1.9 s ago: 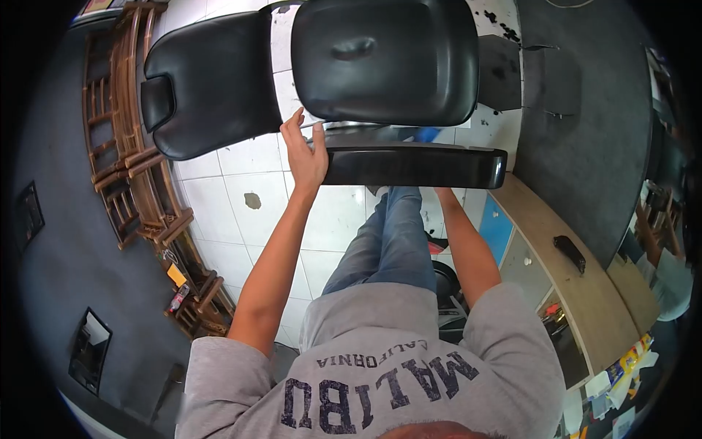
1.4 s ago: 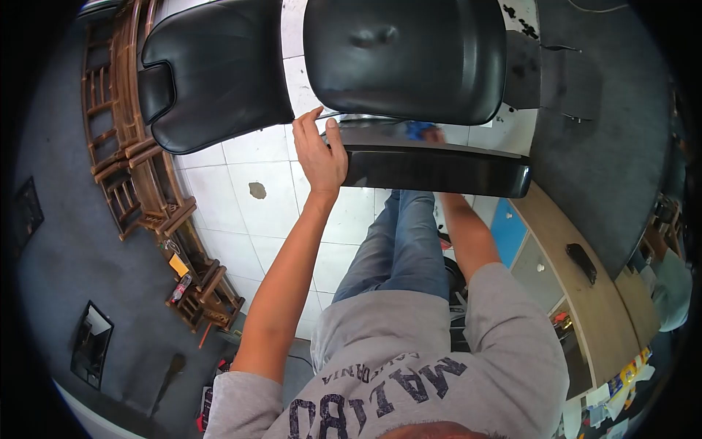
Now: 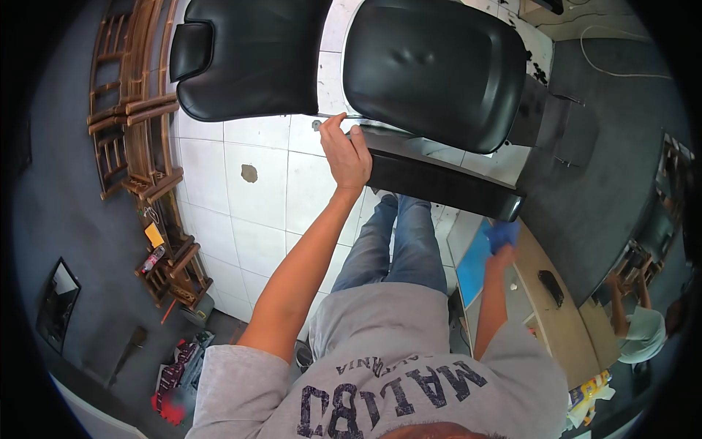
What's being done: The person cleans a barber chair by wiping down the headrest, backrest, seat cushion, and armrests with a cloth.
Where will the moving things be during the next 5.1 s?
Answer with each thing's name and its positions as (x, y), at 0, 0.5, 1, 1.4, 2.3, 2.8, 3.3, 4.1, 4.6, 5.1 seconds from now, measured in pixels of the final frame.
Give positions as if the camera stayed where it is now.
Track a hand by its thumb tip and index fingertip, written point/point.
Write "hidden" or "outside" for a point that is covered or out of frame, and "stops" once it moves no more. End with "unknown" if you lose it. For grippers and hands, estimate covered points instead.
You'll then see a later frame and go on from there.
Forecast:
blue cleaning cloth: (502, 235) (348, 72) (326, 67) (324, 98) (385, 121) (405, 133) (407, 133) (399, 104) (405, 139) (380, 53)
left hand: (355, 127)/(344, 115) (338, 128)/(322, 119) (337, 130)/(321, 120) (338, 130)/(321, 120) (340, 128)/(323, 119) (340, 123)/(323, 114) (344, 130)/(327, 121) (344, 125)/(328, 116) stops
right hand: (514, 233)/(516, 229) (393, 91)/(393, 66) (353, 97)/(338, 82) (342, 100)/(340, 91) (391, 114)/(392, 107) (414, 125)/(410, 115) (422, 138)/(416, 131) (405, 103)/(413, 87) (422, 129)/(411, 121) (412, 110)/(398, 94)

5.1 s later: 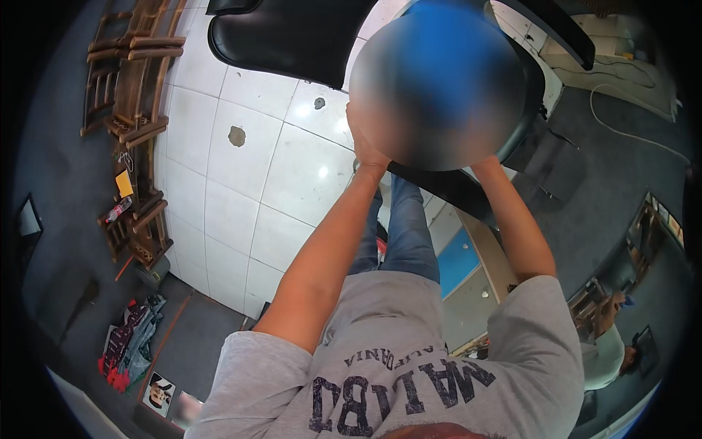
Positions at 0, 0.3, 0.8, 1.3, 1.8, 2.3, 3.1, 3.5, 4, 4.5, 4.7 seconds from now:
blue cleaning cloth: (444, 55) (543, 195) (461, 217) (432, 146) (467, 166) (483, 233) (367, 81) outside (367, 76) (395, 3) (361, 64)
right hand: (455, 113)/(448, 96) (514, 194)/(511, 189) (477, 211)/(477, 206) (434, 159)/(444, 143) (439, 173)/(452, 162) (497, 215)/(497, 211) (385, 75)/(376, 66) (412, 3)/outside (365, 95)/(364, 93) (384, 17)/(385, 13) (369, 70)/(357, 72)

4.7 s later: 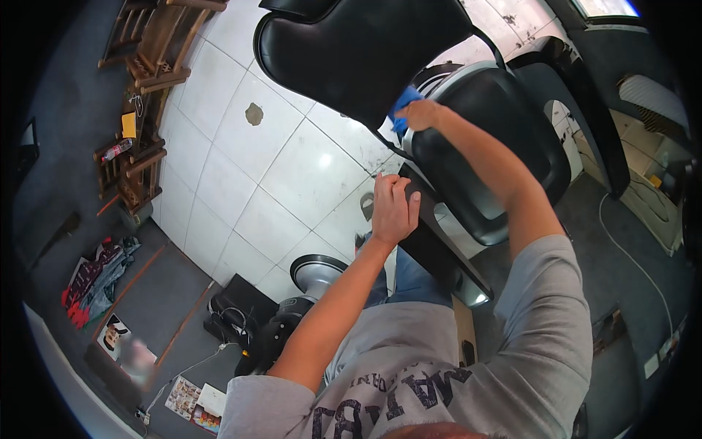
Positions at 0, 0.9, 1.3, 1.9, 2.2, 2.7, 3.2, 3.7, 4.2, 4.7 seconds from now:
blue cleaning cloth: (405, 108) (465, 53) (416, 95) (509, 73) outside (583, 192) (547, 107) (560, 134) (553, 108) (460, 90)
right hand: (411, 118)/(397, 113) (440, 73)/(444, 71) (432, 100)/(421, 92) (527, 89)/(527, 73) (531, 54)/(535, 30) (584, 190)/(591, 188) (553, 113)/(556, 103) (559, 133)/(559, 130) (540, 110)/(546, 110) (477, 97)/(479, 81)

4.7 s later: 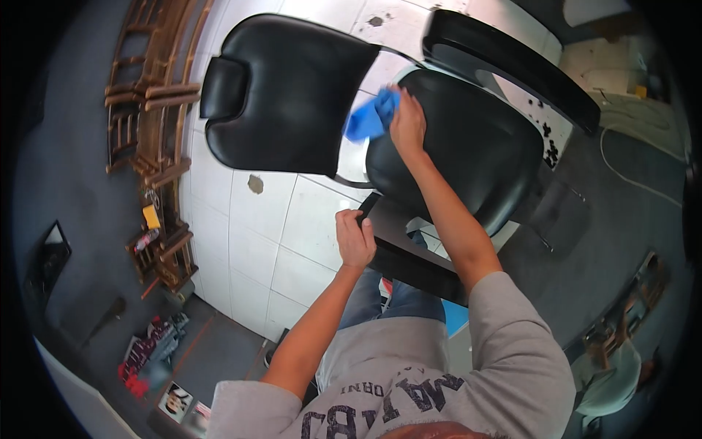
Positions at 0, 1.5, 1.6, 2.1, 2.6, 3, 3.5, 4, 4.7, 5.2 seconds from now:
blue cleaning cloth: (372, 115) (234, 53) (225, 62) (212, 147) (276, 105) (201, 126) (267, 60) (247, 62) (261, 97) (258, 104)
left hand: (367, 220)/(360, 214) (366, 220)/(356, 214) (366, 220)/(356, 214) (390, 229)/(384, 211) (281, 197)/(269, 194) (230, 136)/(212, 131) (225, 134)/(210, 131) (227, 133)/(211, 130) (227, 134)/(212, 131) (211, 138)/(213, 128)
right hand: (391, 112)/(385, 98) (236, 52)/(239, 30) (234, 70)/(228, 48) (228, 159)/(221, 143) (270, 103)/(279, 89) (221, 136)/(201, 127) (274, 68)/(268, 48) (247, 70)/(249, 55) (262, 103)/(266, 84) (258, 120)/(265, 104)

